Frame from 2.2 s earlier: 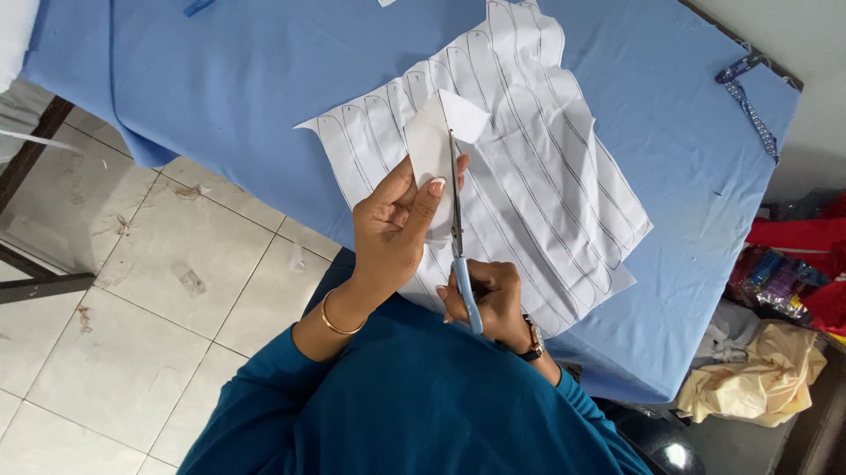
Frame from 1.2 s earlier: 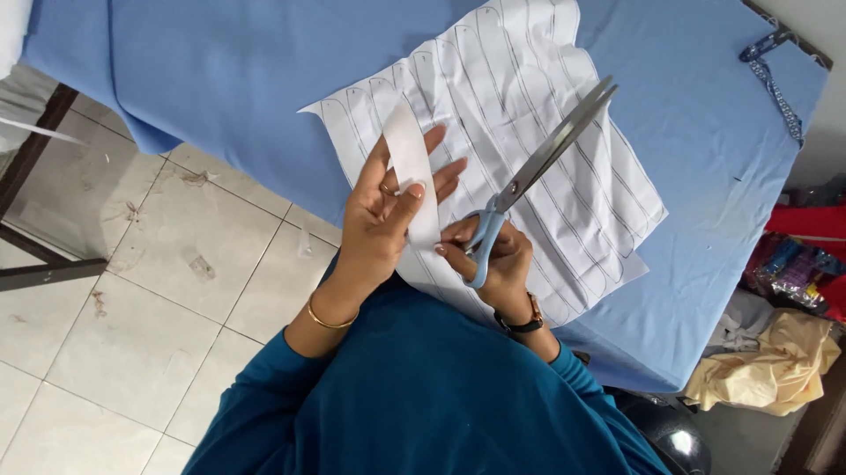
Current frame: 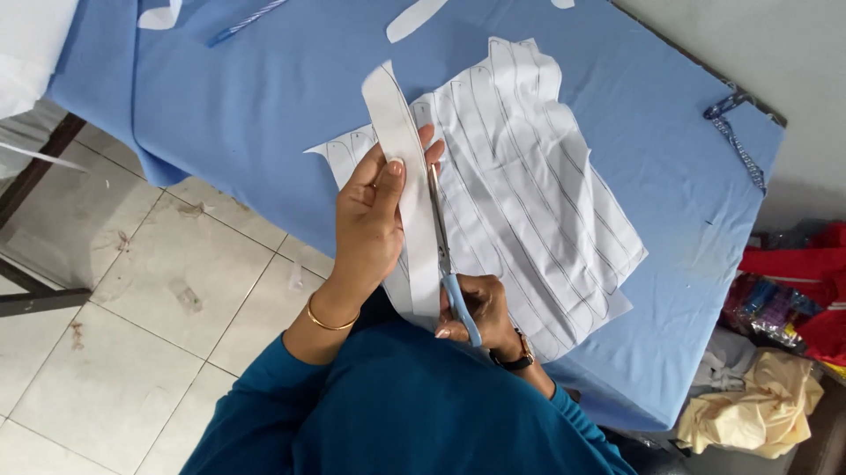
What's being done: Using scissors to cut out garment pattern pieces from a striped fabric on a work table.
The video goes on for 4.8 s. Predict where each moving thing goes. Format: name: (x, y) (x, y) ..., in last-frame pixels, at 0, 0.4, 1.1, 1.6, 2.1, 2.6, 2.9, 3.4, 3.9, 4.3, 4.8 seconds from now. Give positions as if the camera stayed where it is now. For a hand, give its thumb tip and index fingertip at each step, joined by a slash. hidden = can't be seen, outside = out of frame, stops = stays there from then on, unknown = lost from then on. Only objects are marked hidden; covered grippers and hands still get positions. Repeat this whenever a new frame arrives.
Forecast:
long white fabric strip: (414, 191) (423, 184) (433, 173) (433, 169) (431, 180) (431, 185) (434, 187) (436, 188) (438, 201) (437, 197) (432, 189)
left hand: (397, 161)/(405, 126) (403, 161)/(406, 120) (423, 167)/(425, 127) (421, 168)/(422, 126) (419, 172)/(423, 133) (422, 180)/(427, 142) (429, 180)/(432, 141) (433, 187)/(435, 146) (431, 194)/(436, 155) (434, 199)/(432, 153) (421, 175)/(433, 140)
right hand: (428, 338)/(440, 312) (431, 339)/(441, 316) (429, 326)/(442, 317) (424, 316)/(443, 319) (423, 317)/(441, 319) (422, 312)/(438, 316) (424, 311)/(440, 318) (426, 306)/(441, 318) (425, 314)/(443, 317) (430, 306)/(447, 317) (424, 316)/(441, 319)

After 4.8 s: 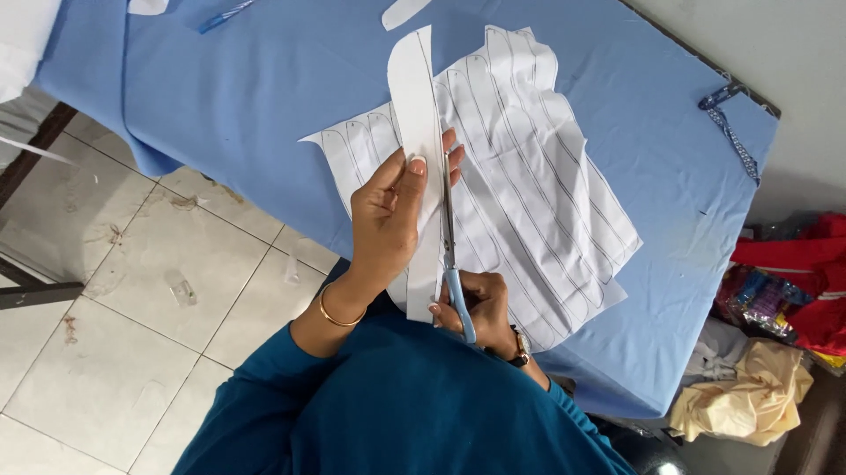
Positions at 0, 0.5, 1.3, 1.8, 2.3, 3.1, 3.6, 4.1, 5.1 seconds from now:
long white fabric strip: (430, 178) (433, 184) (439, 189) (427, 193) (431, 200) (433, 209) (430, 216) (430, 223) (434, 230)
left hand: (419, 164)/(431, 129) (423, 166)/(437, 132) (430, 171)/(447, 142) (419, 149)/(438, 119) (422, 150)/(444, 121) (425, 162)/(446, 139) (423, 154)/(443, 133) (425, 158)/(443, 138) (427, 163)/(449, 146)

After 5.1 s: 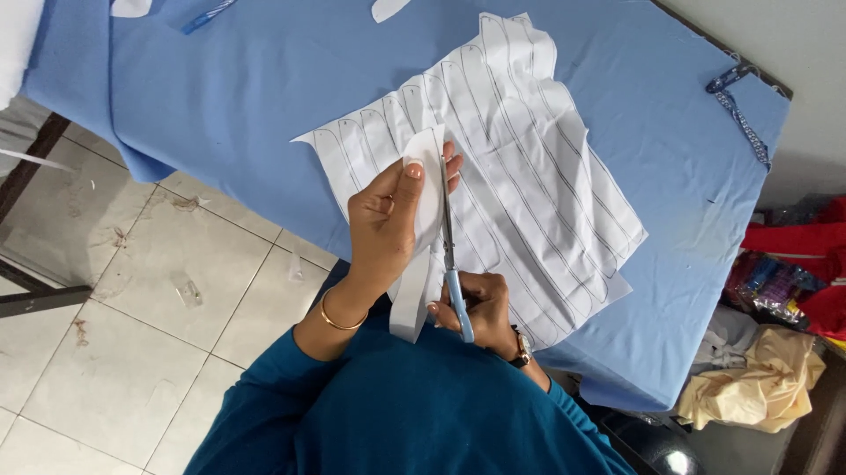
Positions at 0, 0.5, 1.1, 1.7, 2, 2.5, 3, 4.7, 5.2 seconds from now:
blue-handled scissors: (449, 251) (450, 249) (450, 250) (453, 248) (456, 248) (458, 248) (456, 247) (486, 226) (596, 206)
long white fabric strip: (426, 234) (420, 238) (418, 243) (416, 250) (415, 254) (415, 259) (412, 265) (121, 289) (263, 163)
left hand: (416, 165)/(438, 145) (415, 169)/(433, 149) (414, 170)/(431, 149) (423, 175)/(438, 155) (425, 180)/(442, 162) (427, 185)/(445, 173) (428, 189)/(447, 182) (37, 232)/(25, 229) unknown
right hand: (424, 306)/(442, 308) (428, 299)/(444, 307) (430, 296)/(447, 307) (428, 297)/(446, 306) (431, 296)/(449, 303) (433, 298)/(451, 303) (433, 296)/(451, 306) (461, 283)/(466, 271) (550, 248)/(559, 252)

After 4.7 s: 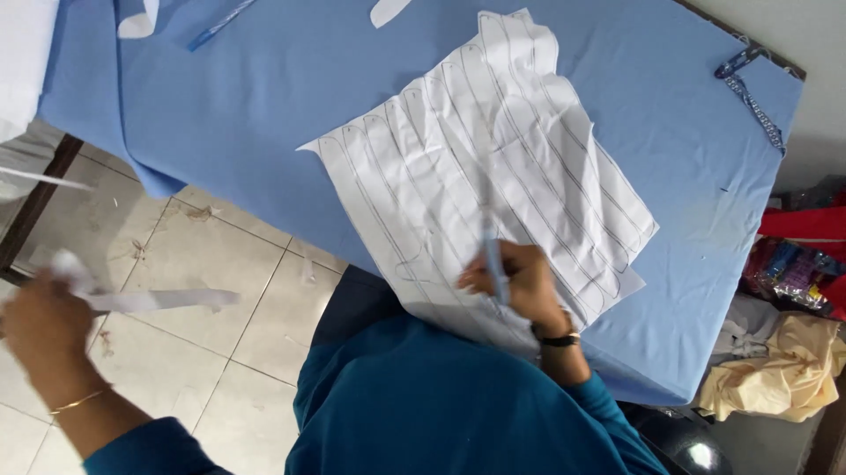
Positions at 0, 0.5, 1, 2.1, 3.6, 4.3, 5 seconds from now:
blue-handled scissors: (489, 224) (601, 198) (603, 197) (651, 185) (762, 141) (565, 253) (535, 261)
long white fabric strip: (139, 301) (269, 169) (421, 15) (372, 78) stops
white fabric sheet with drawn outlines: (478, 185) (478, 185) (478, 185) (478, 197) (503, 82) (513, 121) (513, 121)
small white fabric scrap: (408, 269) (408, 269) (408, 269) (408, 269) (408, 269) (408, 269) (315, 188)
right hand: (466, 282)/(471, 270) (555, 243)/(565, 247) (558, 238)/(565, 246) (619, 233)/(646, 232) (681, 162)/(695, 178) (546, 302)/(552, 311) (521, 301)/(525, 321)

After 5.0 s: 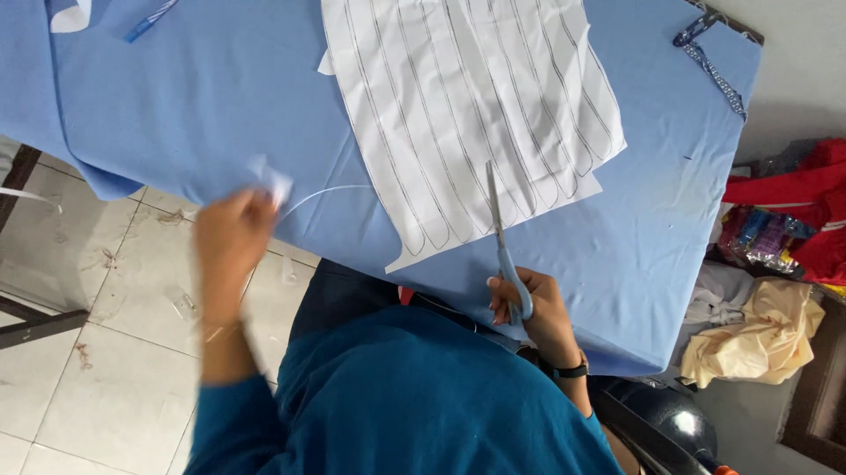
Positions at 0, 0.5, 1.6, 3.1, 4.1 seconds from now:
blue-handled scissors: (501, 240) (501, 203) (501, 201) (502, 211) (476, 272)
left hand: (270, 202)/(264, 217) (293, 146)/(258, 101) (333, 241)/(342, 218) (262, 350)/(229, 328) (418, 239)/(386, 235)
right hand: (489, 282)/(494, 302) (486, 240)/(493, 254) (486, 237)/(493, 254) (484, 242)/(494, 259) (461, 333)/(468, 326)

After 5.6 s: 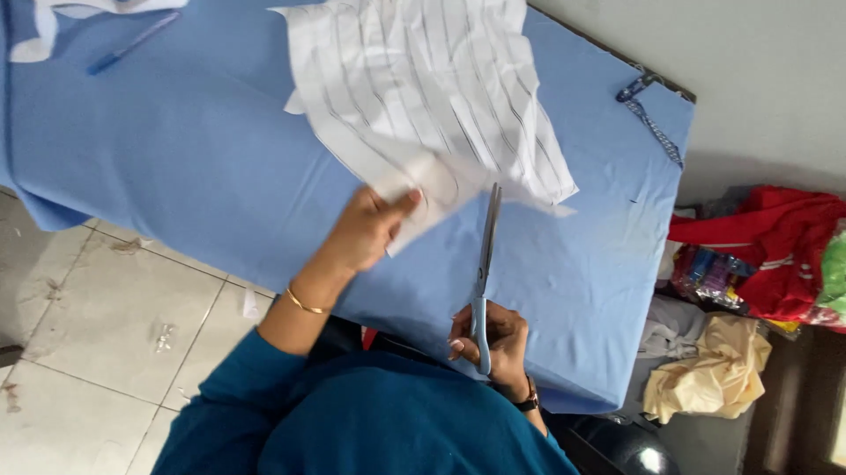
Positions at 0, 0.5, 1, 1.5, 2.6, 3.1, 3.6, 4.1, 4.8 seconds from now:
blue-handled scissors: (481, 281) (492, 279) (464, 268) (462, 260) (457, 267) stops
white fabric sheet with drawn outlines: (426, 95) (453, 83) (443, 83) (435, 65) (429, 78) (428, 84) stops
left hand: (419, 196)/(386, 226) (441, 168)/(390, 185) (432, 155)/(428, 209) (445, 146)/(458, 175) (454, 152)/(485, 128) (459, 162)/(481, 141) (460, 162)/(477, 133) (460, 165)/(477, 140) (456, 156)/(476, 128)
right hand: (451, 343)/(454, 324) (483, 345)/(481, 323) (442, 332)/(446, 310) (424, 320)/(435, 299) (418, 316)/(430, 314) (418, 315)/(428, 316) (418, 309)/(427, 316) stops

